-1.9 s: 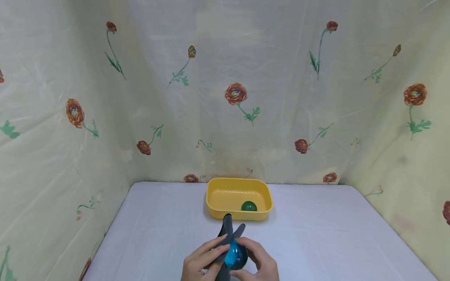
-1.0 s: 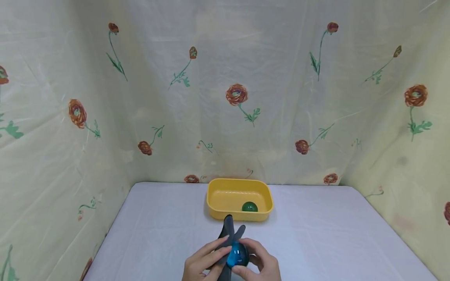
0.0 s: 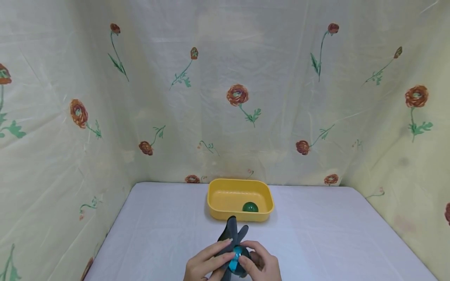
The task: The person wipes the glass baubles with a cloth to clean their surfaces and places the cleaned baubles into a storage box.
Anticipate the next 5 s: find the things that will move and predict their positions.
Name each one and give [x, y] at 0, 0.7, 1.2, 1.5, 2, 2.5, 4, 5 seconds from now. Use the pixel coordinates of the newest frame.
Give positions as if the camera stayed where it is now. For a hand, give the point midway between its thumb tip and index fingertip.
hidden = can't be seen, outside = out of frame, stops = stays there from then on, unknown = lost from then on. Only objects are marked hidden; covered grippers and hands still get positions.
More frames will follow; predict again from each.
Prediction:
left hand: [239, 249] [235, 242] stops
right hand: [247, 238] [241, 243] [240, 248] [238, 249] [239, 247] [242, 244] [243, 244] [239, 247]

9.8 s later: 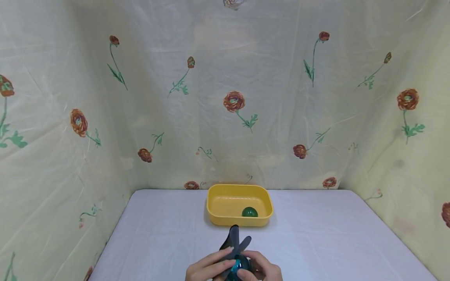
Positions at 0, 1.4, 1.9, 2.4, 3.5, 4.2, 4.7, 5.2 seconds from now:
left hand: [238, 254] [235, 250] [234, 249] [236, 250] [243, 263] [238, 252] [236, 251] [234, 249]
right hand: [246, 249] [242, 253] [240, 255] [241, 255] [246, 250] [244, 250] [243, 254] [240, 256]

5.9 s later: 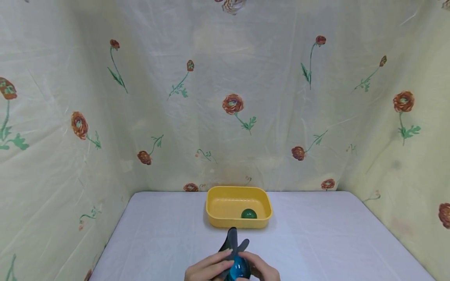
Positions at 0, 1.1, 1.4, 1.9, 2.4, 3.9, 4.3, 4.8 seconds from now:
blue glass bauble: [239, 269] [239, 270] [238, 270] [235, 272] [237, 272] [238, 267] [240, 260] [242, 249]
dark gray cleaning cloth: [232, 247] [234, 248] [234, 249] [232, 251] [233, 251] [230, 248] [227, 252] [226, 256]
left hand: [240, 258] [241, 260] [236, 253] [233, 251] [235, 253] [233, 251] [231, 249] [229, 248]
right hand: [244, 252] [244, 254] [242, 255] [239, 259] [240, 258] [244, 251] [244, 244] [246, 235]

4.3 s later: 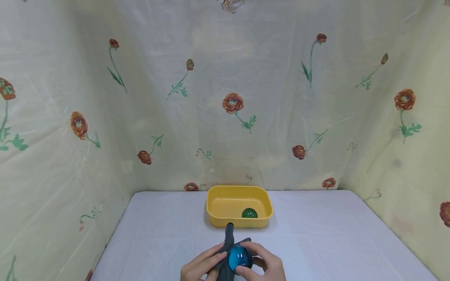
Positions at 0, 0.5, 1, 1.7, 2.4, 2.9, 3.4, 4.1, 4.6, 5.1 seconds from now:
blue glass bauble: [240, 259] [242, 248] [244, 238] [245, 224] [243, 214] [240, 212] [239, 207] [236, 207] stops
right hand: [244, 243] [246, 234] [248, 225] [249, 212] [247, 204] [243, 202] [241, 199] [238, 201] [237, 203] [238, 205]

